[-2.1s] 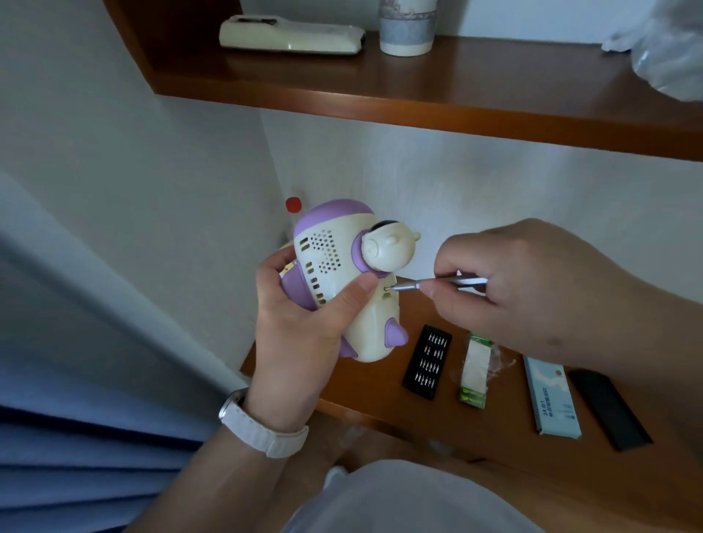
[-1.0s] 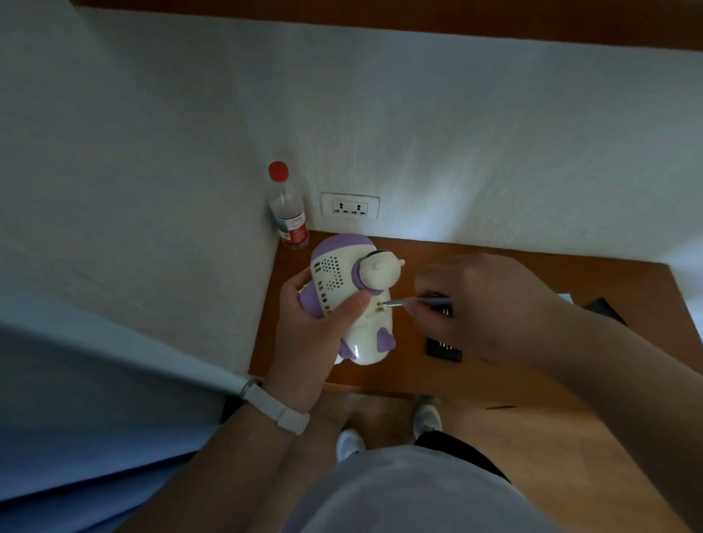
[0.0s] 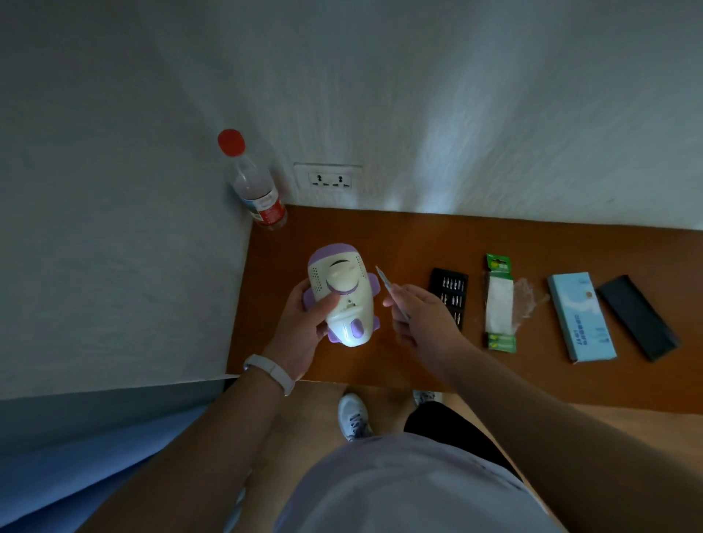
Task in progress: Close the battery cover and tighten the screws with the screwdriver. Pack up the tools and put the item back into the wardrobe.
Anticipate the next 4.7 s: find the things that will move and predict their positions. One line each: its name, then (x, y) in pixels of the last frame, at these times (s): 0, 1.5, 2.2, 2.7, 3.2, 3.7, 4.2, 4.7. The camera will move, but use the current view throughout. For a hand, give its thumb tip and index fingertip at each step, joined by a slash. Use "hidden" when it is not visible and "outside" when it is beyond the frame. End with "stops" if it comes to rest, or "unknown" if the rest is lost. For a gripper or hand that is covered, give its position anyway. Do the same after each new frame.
silver screwdriver: (393, 295) (390, 338) (473, 352) (529, 353) (517, 360) (514, 360) (508, 352) (517, 347)
small screwdriver bit: (378, 269) hidden (463, 331) (458, 308) (448, 294) (456, 298) hidden hidden
left hand: (342, 299)/(329, 279) (366, 314)/(374, 316) (455, 319)/(465, 322) (455, 303)/(458, 304) (446, 289)/(447, 290) (457, 293)/(457, 296) (453, 293)/(438, 279) (470, 315)/(431, 297)
right hand: (392, 288)/(385, 304) (390, 339)/(400, 366) (470, 357)/(480, 374) (519, 342)/(539, 363) (508, 344)/(524, 363) (504, 347)/(522, 364) (500, 341)/(516, 359) (508, 336)/(525, 355)

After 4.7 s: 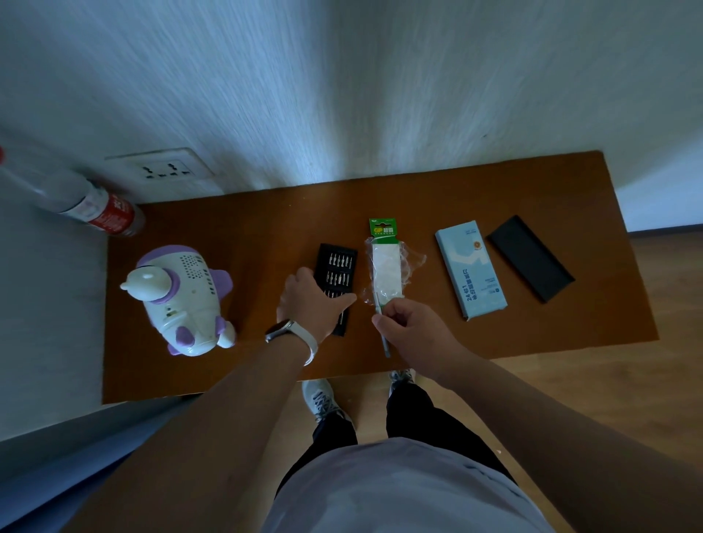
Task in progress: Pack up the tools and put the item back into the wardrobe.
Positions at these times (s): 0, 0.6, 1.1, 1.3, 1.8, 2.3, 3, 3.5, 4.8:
silver screwdriver: (381, 324) (367, 291) (315, 259) (298, 259) (304, 289) (305, 309) (378, 321) (479, 289) (593, 185)
black screwdriver bit tray: (335, 284) (343, 277) (317, 257) (317, 251) (321, 274) (326, 302) (399, 316) (503, 279) (642, 159)
black case cover: (531, 258) (531, 258) (531, 258) (531, 258) (531, 258) (531, 258) (531, 258) (534, 257) (641, 301)
left hand: (354, 292)/(315, 279) (343, 271)/(347, 254) (338, 301)/(331, 229) (335, 294)/(329, 222) (316, 278)/(336, 237) (324, 303)/(338, 264) (394, 321)/(404, 296) (497, 286)/(494, 266) (615, 174)/(600, 141)
right hand: (374, 314)/(387, 332) (362, 279)/(367, 300) (301, 256)/(317, 263) (284, 266)/(314, 272) (329, 249)/(341, 264) (354, 287)/(361, 289) (463, 320)/(461, 324) (557, 286)/(563, 274) (699, 236)/outside

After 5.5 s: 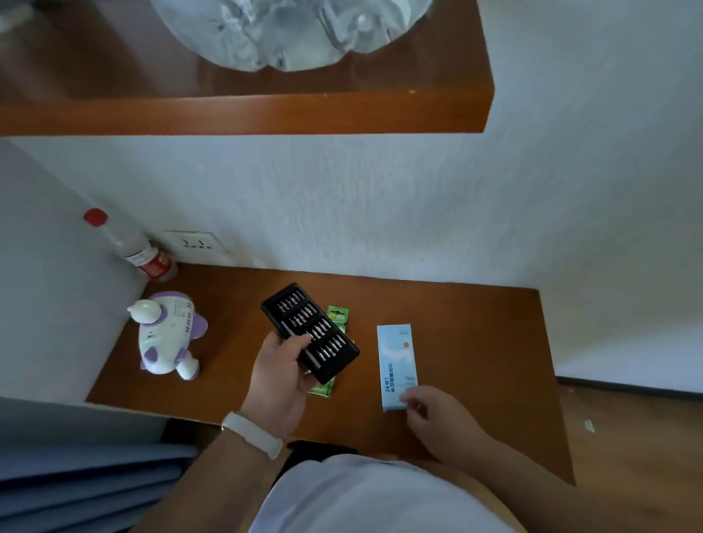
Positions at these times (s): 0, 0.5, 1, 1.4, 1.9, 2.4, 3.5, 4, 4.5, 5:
silver screwdriver: (301, 344) (266, 366) (257, 377) (261, 368) (286, 341) (323, 311) (301, 292) (307, 298) (312, 302) (310, 297)
black screwdriver bit tray: (310, 333) (273, 352) (263, 362) (269, 354) (293, 327) (321, 293) (309, 278) (311, 279) (338, 295) (314, 280)
black case cover: (324, 448) (307, 451) (291, 454) (293, 447) (375, 349) (375, 321) (385, 340) (412, 349) (399, 343) (404, 338)
left hand: (307, 337)/(307, 319) (270, 356)/(269, 342) (260, 367)/(256, 355) (265, 360)/(259, 346) (291, 332)/(289, 316) (311, 277)/(327, 278) (308, 274)/(308, 263) (313, 273)/(314, 264) (331, 295)/(340, 279) (307, 278)/(311, 262)
right hand: (407, 406)/(396, 399) (306, 460)/(302, 448) (328, 450)/(327, 454) (319, 444)/(325, 443) (405, 361)/(408, 370) (415, 378)/(402, 356) (384, 383)/(381, 322) (413, 400)/(405, 332) (396, 384)/(388, 319) (402, 386)/(395, 319)

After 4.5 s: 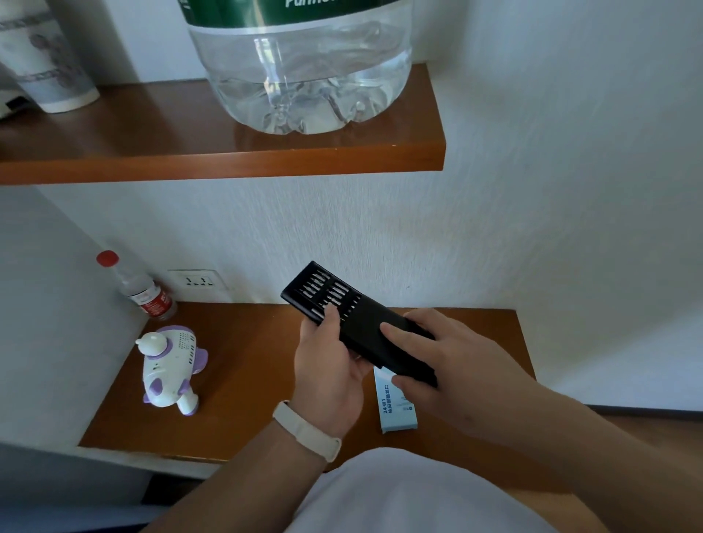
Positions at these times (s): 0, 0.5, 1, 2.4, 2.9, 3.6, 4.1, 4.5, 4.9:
silver screwdriver: (316, 314) (314, 311) (320, 313) (320, 299) (347, 323) hidden hidden hidden hidden
black screwdriver bit tray: (338, 308) (317, 297) (316, 294) (336, 291) (350, 306) (346, 317) (364, 308) (365, 317) (352, 352)
black case cover: (393, 342) (397, 338) (408, 339) (393, 320) (424, 305) (411, 310) (371, 308) (365, 317) (352, 352)
left hand: (333, 307)/(340, 294) (311, 294)/(314, 282) (307, 291)/(312, 281) (336, 293)/(340, 279) (317, 295)/(324, 272) (338, 293)/(345, 291) (343, 281)/(347, 279) (336, 289)/(335, 288) (347, 350)/(353, 342)
right hand: (393, 380)/(382, 325) (398, 382)/(388, 325) (414, 385)/(402, 330) (395, 357)/(385, 306) (430, 323)/(427, 277) (425, 301)/(427, 270) (386, 299)/(394, 277) (376, 329)/(385, 325) (353, 357)/(356, 362)

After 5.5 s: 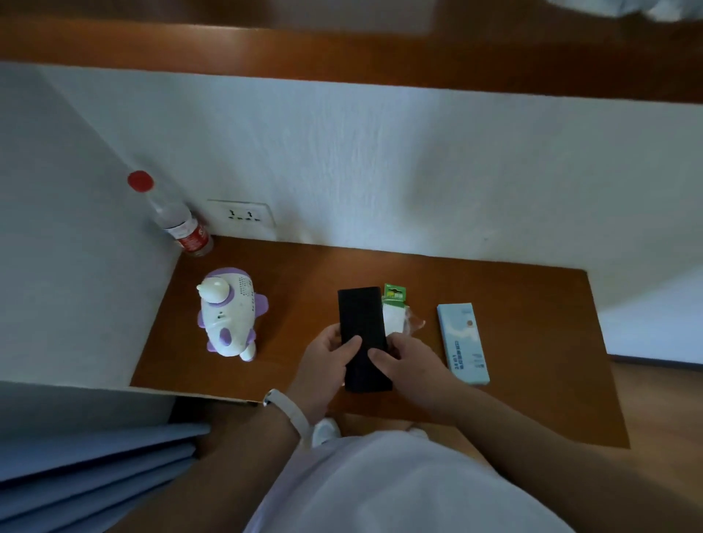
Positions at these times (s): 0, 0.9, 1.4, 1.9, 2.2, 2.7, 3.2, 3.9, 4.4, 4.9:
black screwdriver bit tray: (365, 339) (331, 336) (345, 341) (371, 345) (378, 346) (388, 351) (386, 348) (380, 348) (394, 339) (523, 399)
black case cover: (365, 339) (331, 336) (345, 341) (371, 345) (378, 346) (388, 351) (386, 348) (380, 348) (394, 339) (523, 399)
green and white battery package: (394, 314) (390, 326) (421, 323) (468, 334) (466, 332) (464, 332) (461, 334) (473, 343) (500, 357) (654, 445)
light blue box: (464, 343) (464, 343) (464, 343) (464, 343) (464, 343) (455, 339) (459, 342) (469, 354) (484, 366) (637, 462)
left hand: (356, 335)/(361, 326) (328, 334)/(326, 328) (341, 338)/(340, 330) (367, 343)/(367, 336) (374, 343)/(373, 335) (384, 349)/(384, 340) (383, 345)/(381, 336) (376, 345)/(375, 336) (389, 336)/(391, 324) (519, 395)/(520, 380)
right hand: (369, 346)/(368, 349) (366, 357)/(399, 356) (408, 358)/(433, 356) (459, 364)/(485, 362) (468, 358)/(482, 360) (447, 362)/(485, 351) (447, 368)/(484, 355) (455, 375)/(474, 376) (476, 387)/(484, 387) (618, 480)/(615, 467)

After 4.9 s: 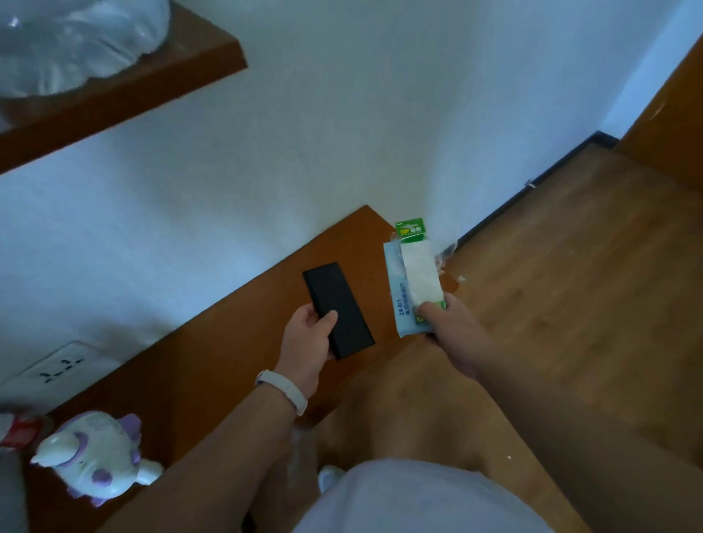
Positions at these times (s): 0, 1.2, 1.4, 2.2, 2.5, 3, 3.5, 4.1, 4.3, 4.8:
black screwdriver bit tray: (338, 310) (687, 215) (693, 182) outside outside outside outside outside outside outside
black case cover: (338, 310) (687, 215) (693, 182) outside outside outside outside outside outside outside
green and white battery package: (421, 271) outside outside outside outside outside outside outside outside outside
light blue box: (410, 288) outside outside outside outside outside outside outside outside outside
left hand: (331, 309)/(329, 300) (684, 213)/(684, 207) (690, 179)/(692, 176) outside outside outside outside outside outside outside
right hand: (414, 306)/(416, 301) outside outside outside outside outside outside outside outside outside

